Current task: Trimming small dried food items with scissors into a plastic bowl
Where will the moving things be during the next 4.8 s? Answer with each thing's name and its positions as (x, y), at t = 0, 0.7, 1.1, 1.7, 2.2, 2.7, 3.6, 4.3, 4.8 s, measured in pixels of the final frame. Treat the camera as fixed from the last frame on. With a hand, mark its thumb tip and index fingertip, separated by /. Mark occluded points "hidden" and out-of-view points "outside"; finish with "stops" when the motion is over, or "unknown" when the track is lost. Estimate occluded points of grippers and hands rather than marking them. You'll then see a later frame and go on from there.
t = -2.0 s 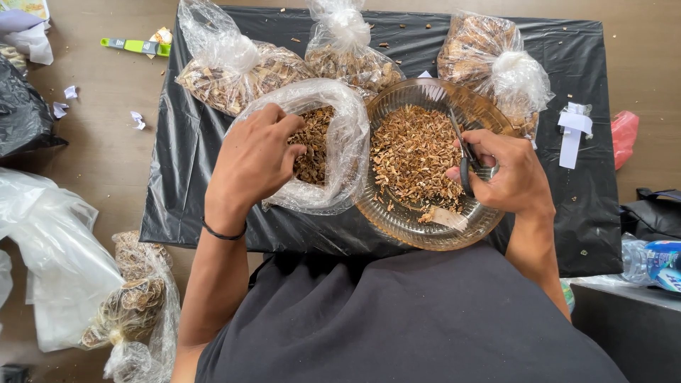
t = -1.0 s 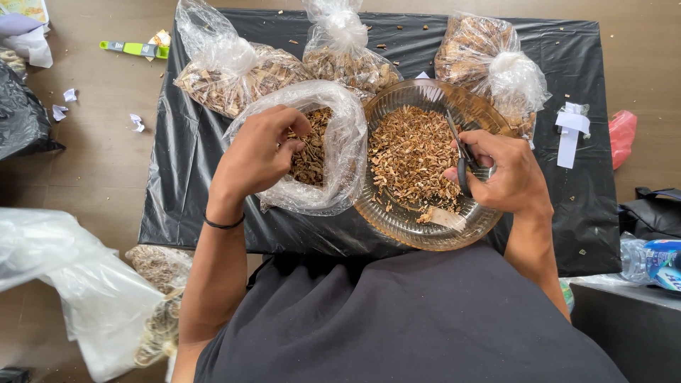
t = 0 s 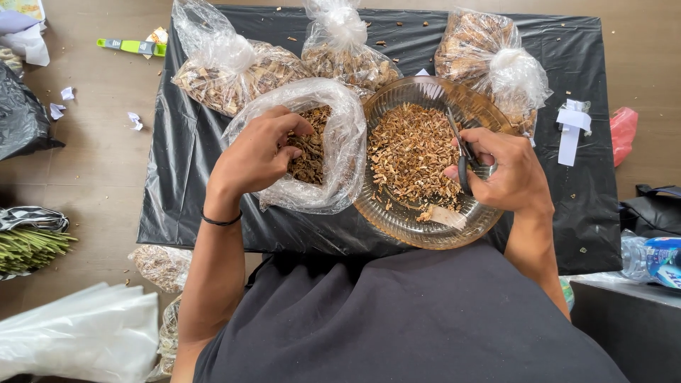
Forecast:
black-handled scissors: (465, 154) (464, 155) (465, 154) (465, 154) (465, 153) (466, 155) (458, 170) stops
thin dried brown sticks: hidden hidden hidden (308, 148) (306, 140) (365, 140) (421, 153) (426, 162) (430, 159)
left hand: (301, 148)/(310, 136) (299, 154)/(304, 151) (305, 154)/(306, 149) (303, 145)/(305, 152) (302, 137)/(305, 145) (351, 137)/(365, 138) (417, 152)/(423, 154) (416, 149)/(426, 158) (413, 141)/(436, 146)
right hand: (449, 168)/(453, 146) (450, 171)/(454, 146) (449, 170)/(454, 146) (450, 170)/(454, 146) (450, 168)/(454, 147) (448, 169)/(454, 146) (445, 190)/(443, 156) (446, 190)/(450, 170) (445, 191)/(450, 168)

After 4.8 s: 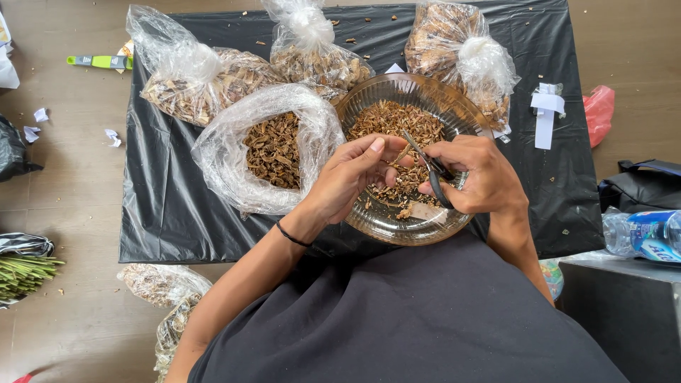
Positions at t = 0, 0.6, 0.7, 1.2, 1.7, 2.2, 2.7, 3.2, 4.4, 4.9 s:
left hand: (381, 141)/(406, 143) (403, 166)/(399, 171) (401, 163)/(398, 171) (390, 158)/(389, 162) (381, 162)/(379, 166) (385, 164)/(383, 166) stops
right hand: (419, 188)/(423, 163) (418, 187)/(422, 164) (419, 188)/(422, 164) (420, 190)/(417, 160) (412, 195)/(418, 175) (412, 193)/(418, 174) (413, 196)/(420, 179) (415, 194)/(418, 175) (421, 192)/(412, 173) (415, 196)/(413, 178)

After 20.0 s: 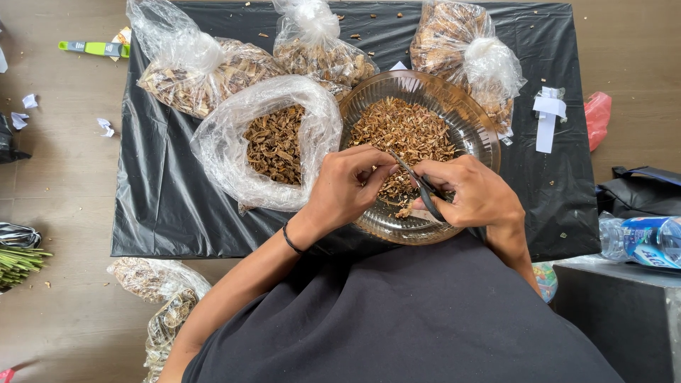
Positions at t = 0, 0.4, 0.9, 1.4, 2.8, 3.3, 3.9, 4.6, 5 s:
black-handled scissors: (420, 181) (421, 182) (420, 183) (422, 183) (420, 179) (430, 166) (442, 146) stops
left hand: (389, 164)/(398, 169) (390, 163)/(398, 165) (390, 164)/(395, 167) (388, 165)/(402, 168) (388, 166)/(397, 170) (396, 170)/(394, 170) (267, 146)/(267, 133) (259, 190)/(246, 158) (247, 170)/(237, 176)
right hand: (415, 202)/(416, 187) (414, 208)/(415, 190) (413, 206)/(412, 192) (414, 209)/(415, 192) (413, 200)/(412, 184) (417, 184)/(418, 162) (434, 156)/(431, 137) (424, 162)/(437, 138) (425, 164)/(437, 135)

